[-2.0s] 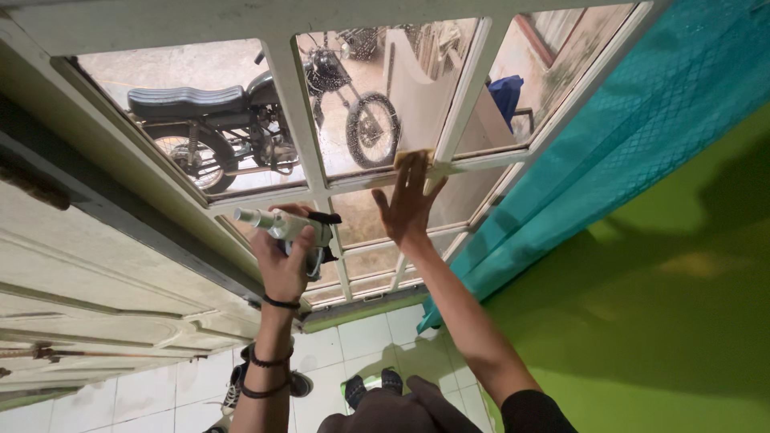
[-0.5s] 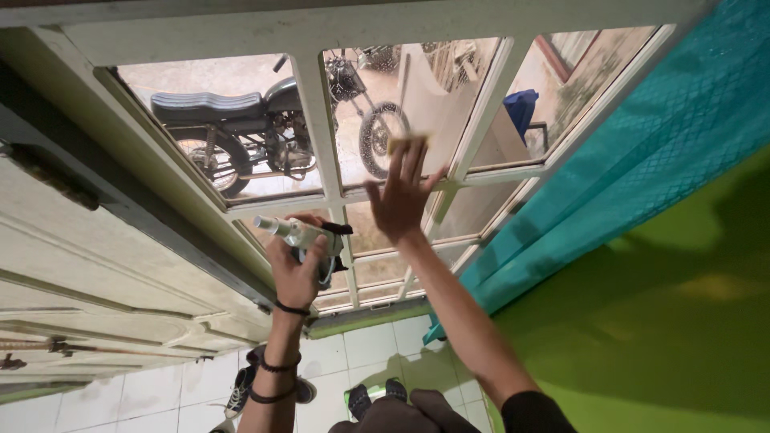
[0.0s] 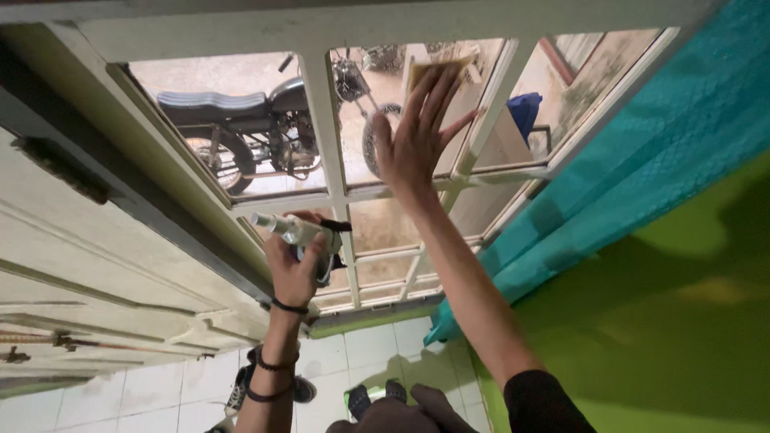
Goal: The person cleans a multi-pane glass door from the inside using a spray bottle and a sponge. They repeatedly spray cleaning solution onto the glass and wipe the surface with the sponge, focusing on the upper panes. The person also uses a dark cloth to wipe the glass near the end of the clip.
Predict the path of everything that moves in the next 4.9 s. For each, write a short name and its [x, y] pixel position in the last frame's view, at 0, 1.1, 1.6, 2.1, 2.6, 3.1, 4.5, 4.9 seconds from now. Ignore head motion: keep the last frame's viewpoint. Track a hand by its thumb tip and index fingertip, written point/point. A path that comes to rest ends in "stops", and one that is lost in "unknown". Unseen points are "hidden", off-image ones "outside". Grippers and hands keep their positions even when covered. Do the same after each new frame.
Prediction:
yellow sponge: [437, 72] [394, 80] [376, 172] [370, 70] [401, 68] [368, 74] [455, 100] [402, 90]
white spray bottle bunched with dark cloth: [301, 232] [297, 236] [291, 238] [286, 240] [282, 241] [289, 241] stops
left hand: [321, 236]/[318, 222] [315, 239]/[311, 228] [311, 241]/[305, 228] [304, 244]/[298, 229] [301, 244]/[296, 229] [311, 242]/[307, 228] stops
right hand: [382, 118]/[432, 76] [344, 127]/[385, 81] [339, 200]/[372, 166] [322, 124]/[361, 75] [356, 112]/[389, 55] [324, 132]/[360, 73] [408, 137]/[455, 94] [357, 136]/[395, 88]

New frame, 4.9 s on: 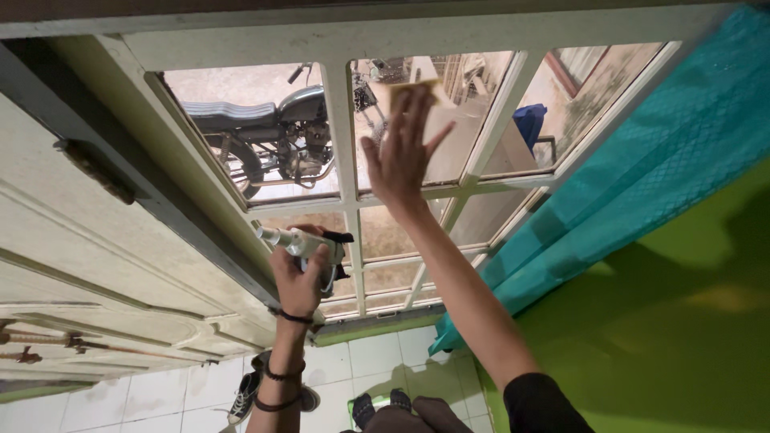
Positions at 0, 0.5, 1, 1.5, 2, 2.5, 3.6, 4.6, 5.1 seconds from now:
yellow sponge: [413, 94] [425, 122] [453, 139] [376, 141] [453, 145] [378, 150] [383, 179] [463, 113] [454, 156]
right hand: [368, 139]/[406, 92] [410, 166]/[419, 120] [407, 162]/[452, 135] [348, 187]/[369, 140] [415, 178]/[455, 141] [340, 196]/[369, 154] [360, 220]/[380, 178] [419, 155]/[462, 113] [416, 187]/[453, 149]

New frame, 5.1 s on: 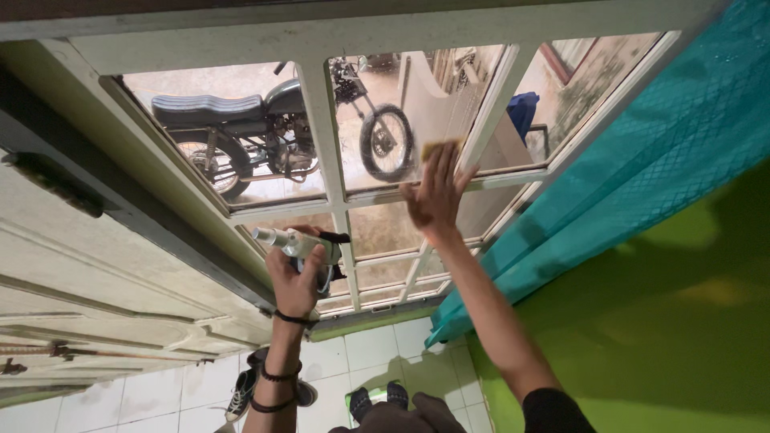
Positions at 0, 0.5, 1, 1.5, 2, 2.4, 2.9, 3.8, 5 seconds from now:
yellow sponge: [442, 150] [436, 129] [425, 106] [409, 121] [402, 124] [383, 109] [369, 168] [365, 185] [369, 161]
white spray bottle bunched with dark cloth: [301, 245] [298, 243] [295, 241] [295, 245] [293, 244] [291, 244] [286, 244] [282, 251] [283, 252]
left hand: [319, 246]/[315, 233] [319, 244]/[313, 231] [315, 243]/[312, 230] [314, 244]/[308, 231] [311, 245]/[307, 232] [309, 244]/[303, 233] [306, 245]/[301, 233] [301, 253]/[295, 240] [304, 252]/[298, 239]
right hand: [404, 184]/[441, 143] [401, 172]/[434, 127] [384, 153]/[419, 107] [373, 170]/[397, 125] [362, 168]/[391, 123] [345, 162]/[370, 115] [339, 207]/[358, 167] [337, 225]/[354, 187] [340, 202]/[360, 161]

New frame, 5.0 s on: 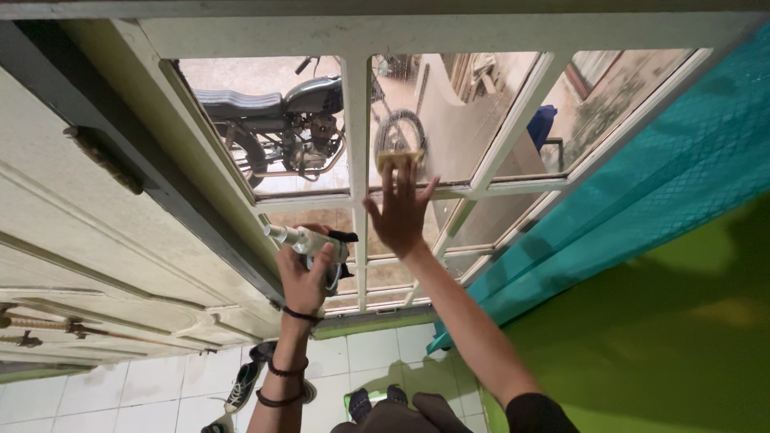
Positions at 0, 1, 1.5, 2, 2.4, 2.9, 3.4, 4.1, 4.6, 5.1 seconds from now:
yellow sponge: [398, 160] [400, 182] [414, 92] [385, 185] [392, 105] [395, 130] [398, 65] [460, 67] [503, 66] [389, 88]
right hand: [366, 199]/[389, 159] [371, 222]/[392, 188] [373, 152]/[398, 106] [358, 226]/[375, 190] [352, 157]/[378, 110] [360, 181]/[386, 134] [348, 128]/[386, 69] [404, 120]/[451, 66] [451, 113]/[499, 66] [337, 148]/[369, 92]

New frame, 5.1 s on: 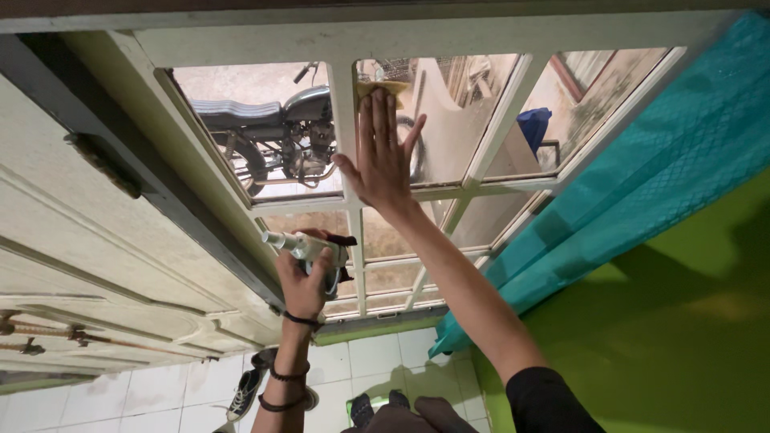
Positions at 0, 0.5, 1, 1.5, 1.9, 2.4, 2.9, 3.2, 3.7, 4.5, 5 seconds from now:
yellow sponge: [380, 94] [486, 86] [389, 107] [470, 101] [383, 114] [456, 117] [426, 130] [470, 127] [404, 140] [384, 153] [456, 151]
right hand: [332, 153]/[362, 98] [436, 134]/[486, 90] [360, 160]/[385, 110] [421, 141]/[464, 100] [352, 165]/[378, 117] [411, 156]/[445, 114] [391, 170]/[419, 128] [423, 166]/[463, 128] [375, 179]/[402, 142] [356, 198]/[376, 158] [412, 186]/[450, 149]

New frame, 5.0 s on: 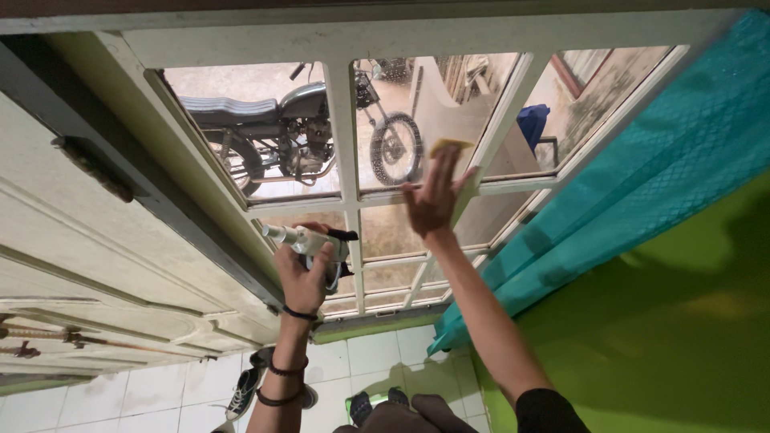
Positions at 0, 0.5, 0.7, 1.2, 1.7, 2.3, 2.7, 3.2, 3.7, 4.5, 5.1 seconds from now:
yellow sponge: [450, 149] [402, 157] [456, 158] [377, 169] [448, 167] [382, 72] [372, 172] [380, 97] [375, 187] [397, 72] [392, 181]
right hand: [406, 184]/[444, 147] [375, 197]/[397, 158] [424, 189]/[455, 159] [348, 212]/[368, 172] [408, 199]/[441, 168] [343, 131]/[372, 76] [344, 210]/[363, 173] [340, 152]/[368, 104] [349, 225]/[367, 189] [360, 132]/[386, 80] [363, 220]/[384, 183]

